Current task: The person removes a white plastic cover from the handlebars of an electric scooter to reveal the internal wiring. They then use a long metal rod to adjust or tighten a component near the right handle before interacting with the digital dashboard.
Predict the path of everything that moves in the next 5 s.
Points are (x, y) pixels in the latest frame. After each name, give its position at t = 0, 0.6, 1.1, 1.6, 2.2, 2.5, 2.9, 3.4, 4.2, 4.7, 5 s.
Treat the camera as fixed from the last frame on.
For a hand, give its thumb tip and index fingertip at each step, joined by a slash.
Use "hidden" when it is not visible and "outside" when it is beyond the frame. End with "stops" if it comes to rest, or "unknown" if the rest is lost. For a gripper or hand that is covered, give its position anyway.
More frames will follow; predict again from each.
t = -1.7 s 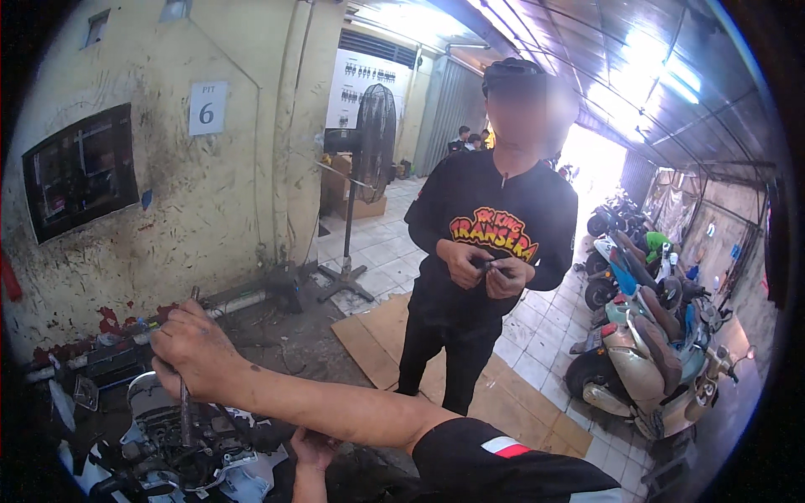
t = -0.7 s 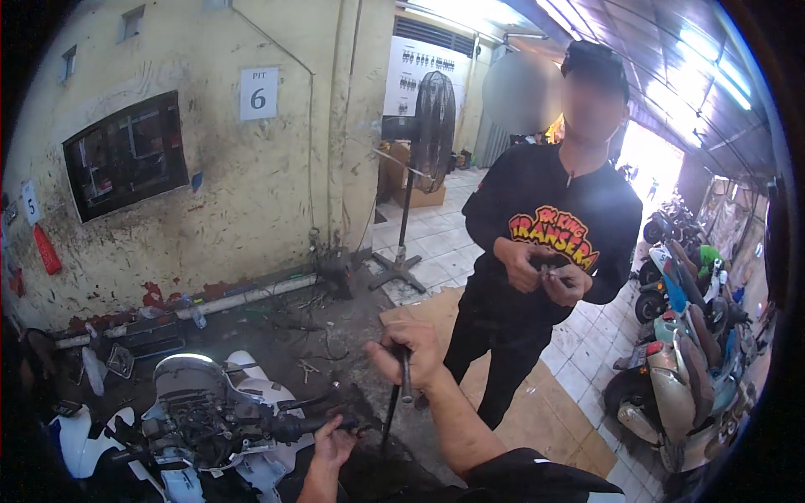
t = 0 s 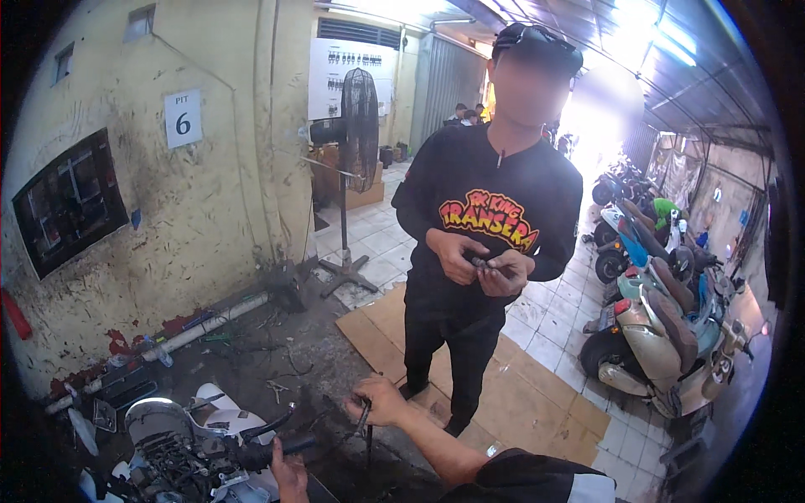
metal T-handle wrench: (367, 431) (408, 386) (353, 453) (341, 473) (333, 494) (327, 490) hidden hidden hidden hidden hidden
left hand: (275, 441)/(280, 434) (273, 446)/(283, 438) (348, 468)/(348, 464) (335, 495)/(334, 498) (337, 490)/(340, 494) outside outside outside outside outside outside
right hand: (348, 405)/(357, 402) (434, 322)/(444, 331) (342, 419)/(357, 417) (397, 355)/(433, 321) (419, 470)/(416, 463) (501, 429)/(498, 426) (463, 456)/(460, 452) (410, 493)/(400, 490) (420, 440)/(415, 435) (374, 460)/(367, 448) outside

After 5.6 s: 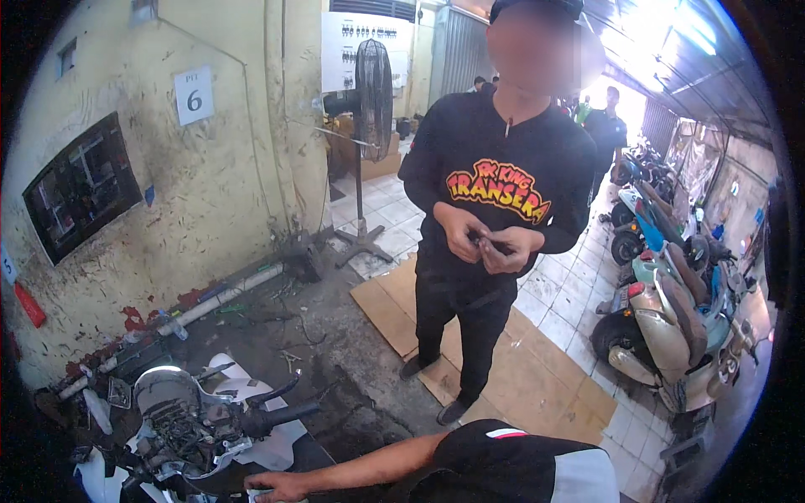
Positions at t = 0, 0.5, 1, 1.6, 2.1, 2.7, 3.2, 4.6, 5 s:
white handlebar cover with digital display: (214, 490) (224, 483) (210, 454) (205, 436) (209, 434) (214, 437) (205, 423) (192, 448) (192, 439)
right hand: outside/(243, 492) (251, 469)/(247, 449) (246, 461)/(249, 420) (220, 427)/(223, 392) (225, 419)/(226, 388) (251, 417)/(250, 388) (236, 403)/(238, 379) (211, 434)/(205, 402) (204, 411)/(204, 385)

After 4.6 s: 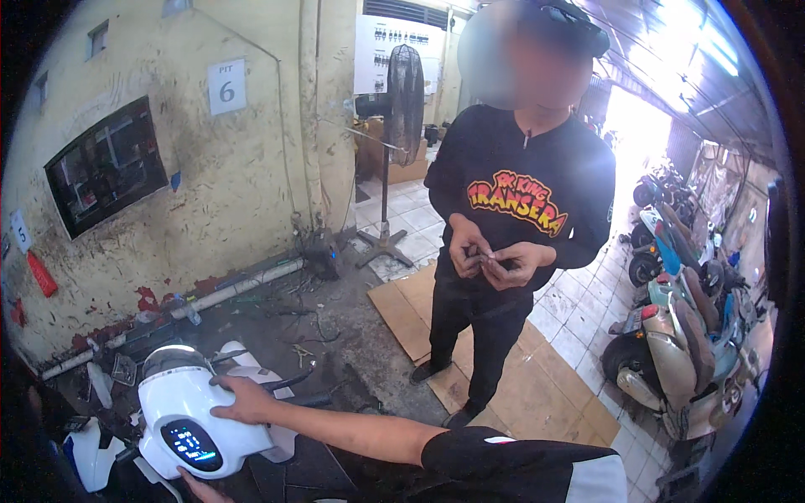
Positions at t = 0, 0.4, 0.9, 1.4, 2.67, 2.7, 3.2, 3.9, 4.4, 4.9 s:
white handlebar cover with digital display: (195, 425) (196, 416) (195, 397) (210, 402) (187, 404) stops
left hand: (179, 467)/(192, 459) (181, 459)/(192, 453) (201, 445)/(204, 445) (199, 437)/(200, 436) (190, 453)/(186, 450) (190, 454)/(185, 451) (153, 438)/(155, 445) (159, 438)/(167, 443) (148, 437)/(152, 437) (142, 436)/(144, 432)
right hand: (215, 413)/(214, 382) (211, 391)/(215, 366) (210, 377)/(215, 349) (247, 388)/(255, 358) (206, 389)/(216, 358) (205, 387)/(215, 357) (204, 382)/(214, 365) (240, 440)/(214, 374) (238, 435)/(219, 375) (212, 412)/(220, 385)

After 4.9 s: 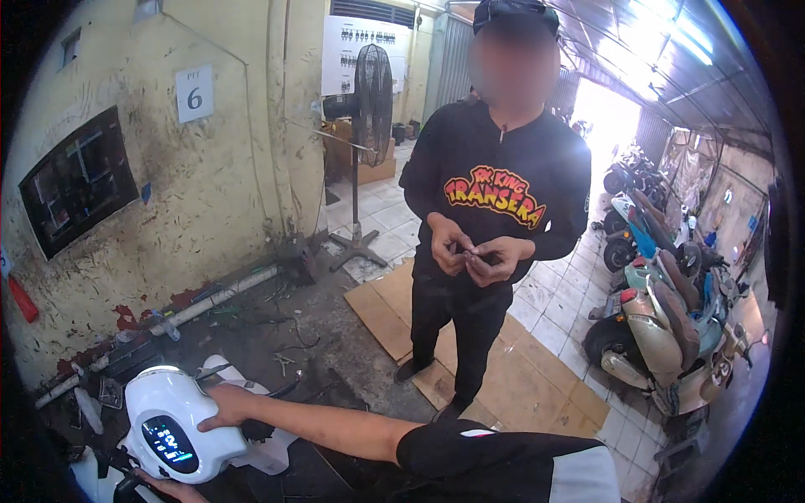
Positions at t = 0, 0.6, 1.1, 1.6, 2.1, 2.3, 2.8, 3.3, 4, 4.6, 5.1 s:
white handlebar cover with digital display: (176, 428) (175, 430) (171, 423) (177, 427) (183, 425) (180, 432) (176, 434) (185, 422) (192, 421) (190, 423) (186, 430)
left hand: (139, 464)/(140, 459) (146, 460)/(146, 463) (159, 458)/(156, 463) (162, 465)/(162, 468) (186, 471)/(179, 471) (167, 479)/(167, 483) (163, 458)/(158, 480) (162, 462)/(166, 476) (148, 462)/(153, 452) (147, 458)/(146, 450) (145, 459)/(147, 447)
right hand: (205, 434)/(209, 404) (206, 444)/(209, 405) (231, 454)/(194, 388) (239, 458)/(199, 400) (240, 450)/(205, 398) (239, 450)/(201, 394) (221, 450)/(186, 410) outside/(222, 495) (209, 499)/(208, 492) (195, 398)/(206, 391) (195, 392)/(225, 382)

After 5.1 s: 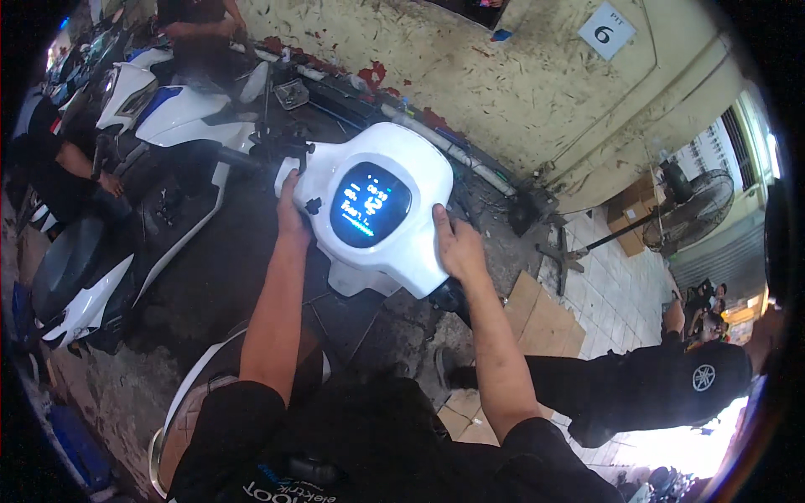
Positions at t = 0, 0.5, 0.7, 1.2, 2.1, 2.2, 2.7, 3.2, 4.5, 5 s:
white handlebar cover with digital display: (375, 207) (378, 211) (375, 213) (367, 216) (363, 216) (361, 216) (369, 205) (358, 203) (350, 174) (382, 175)
scooter handlebar with headlight and wiring: (447, 298) (447, 298) (447, 298) (447, 298) (447, 298) (447, 298) (444, 283) (432, 295) (405, 266) (420, 269)
left hand: (296, 171)/(310, 166) (301, 177)/(300, 171) (299, 180)/(300, 173) (289, 184)/(298, 173) (284, 184)/(295, 171) (282, 184)/(287, 175) (323, 185)/(293, 182) (364, 122)/(339, 133) (405, 135)/(391, 142) (432, 138)/(417, 145)
right hand: (438, 207)/(451, 226) (406, 105)/(418, 87) (360, 105)/(371, 94) (327, 148)/(330, 150) (325, 129)/(324, 105) (340, 127)/(351, 92) (397, 243)/(398, 228) (401, 226)/(396, 213) (504, 460)/(506, 452) (498, 423)/(491, 421)

